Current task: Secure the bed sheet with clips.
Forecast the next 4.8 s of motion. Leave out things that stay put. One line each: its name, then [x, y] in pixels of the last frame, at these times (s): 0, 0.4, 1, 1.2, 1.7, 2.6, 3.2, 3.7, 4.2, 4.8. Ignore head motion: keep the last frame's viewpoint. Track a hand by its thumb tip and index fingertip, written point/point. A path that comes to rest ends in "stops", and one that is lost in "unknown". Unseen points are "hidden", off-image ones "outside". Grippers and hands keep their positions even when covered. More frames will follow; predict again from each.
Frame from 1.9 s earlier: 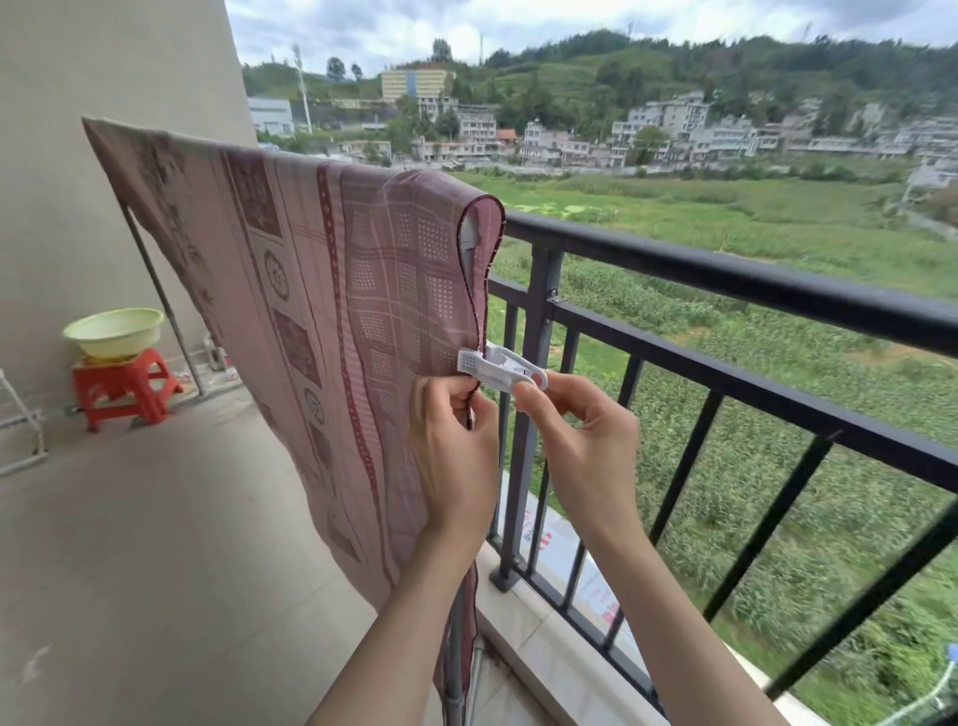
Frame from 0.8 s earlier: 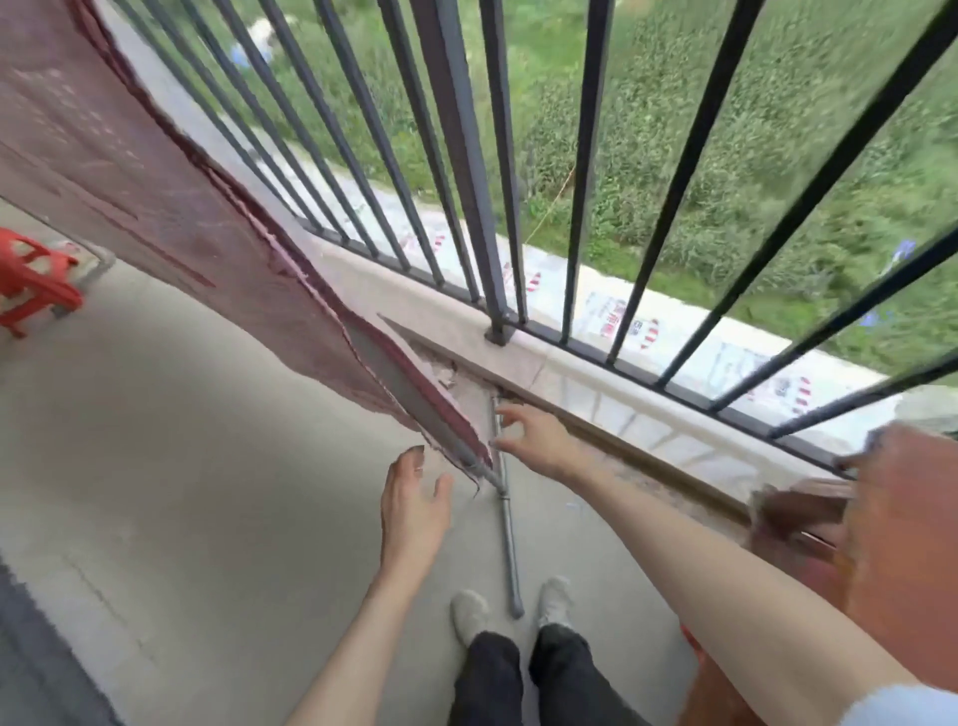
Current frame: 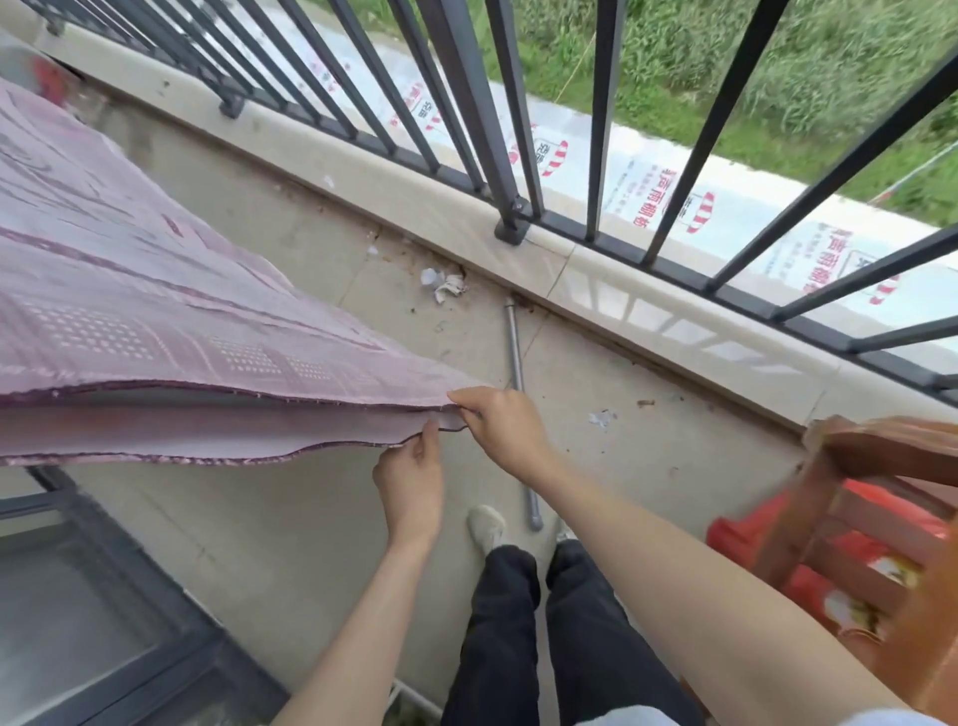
pink patterned bed sheet: [165, 322] [195, 314] [224, 326] [223, 327] [221, 332] [185, 331] [424, 308] stops
grey plastic clip: hidden hidden [505, 440] [493, 452] [477, 442] [470, 437] stops
grey plastic clip: hidden hidden hidden hidden hidden hidden outside outside outside [119, 599]
grey plastic clip: hidden hidden hidden hidden hidden hidden outside outside outside [221, 691]
left hand: [424, 421]/[433, 465] [435, 397]/[442, 422] [446, 413]/[467, 427] [445, 416]/[468, 426] [447, 411]/[465, 428] [446, 429]/[454, 429] outside outside outside [148, 570]/[125, 582]
right hand: [462, 405]/[453, 404] [466, 438]/[447, 413] [515, 429]/[501, 445] [502, 455]/[494, 451] [493, 442]/[484, 473] [508, 413]/[484, 452] outside outside outside [316, 652]/[316, 610]

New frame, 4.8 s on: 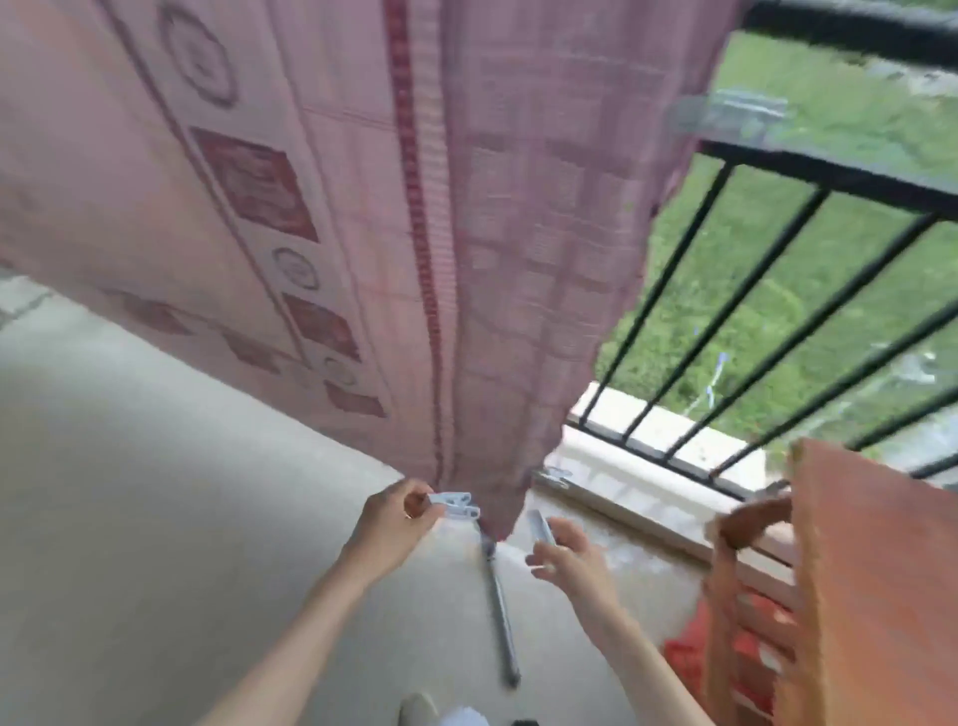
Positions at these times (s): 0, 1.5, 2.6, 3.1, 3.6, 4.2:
pink patterned bed sheet: [374, 225] [374, 225] [374, 225] [374, 225] outside outside
grey plastic clip: [452, 504] outside outside outside outside outside
grey plastic clip: [542, 528] outside outside outside outside outside
left hand: [439, 507]/[437, 507] outside outside outside outside outside
right hand: [539, 560]/[532, 537] outside outside outside outside outside

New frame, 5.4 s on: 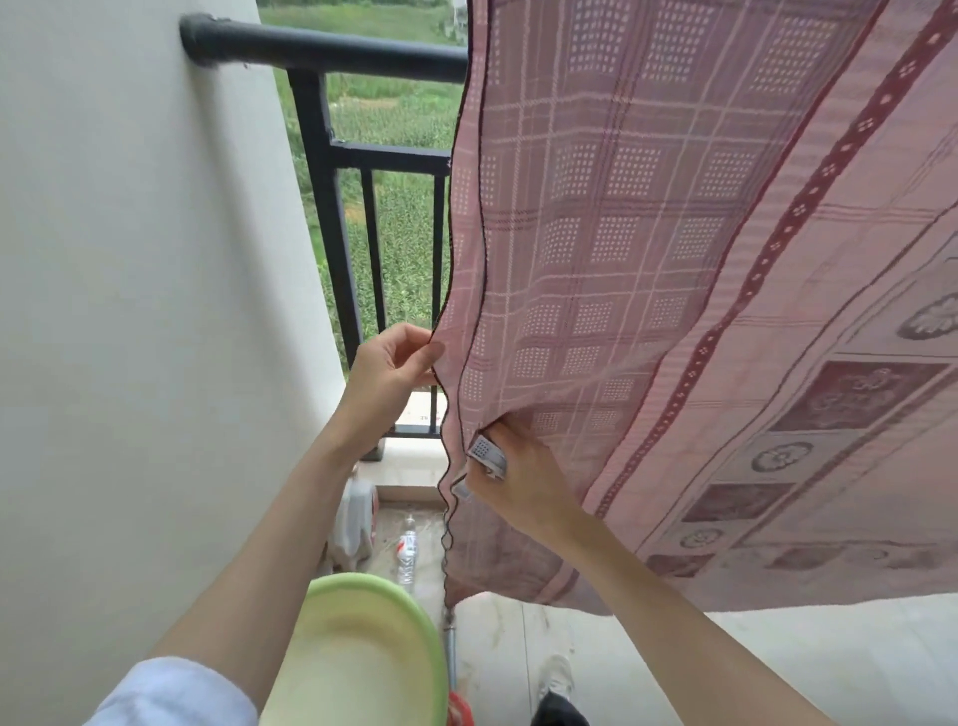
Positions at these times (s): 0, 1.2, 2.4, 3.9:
pink patterned bed sheet: [718, 314] [702, 320] [703, 328] [590, 436]
grey plastic clip: [461, 488] [457, 395] [447, 381] [508, 325]
grey plastic clip: [486, 455] [500, 421] [461, 431] [483, 565]
left hand: [443, 342]/[445, 347] [468, 341]/[463, 347] [457, 337]/[446, 353] [451, 542]/[455, 531]
right hand: [468, 460]/[471, 447] [477, 412]/[462, 409] [452, 408]/[435, 401] [470, 572]/[476, 578]

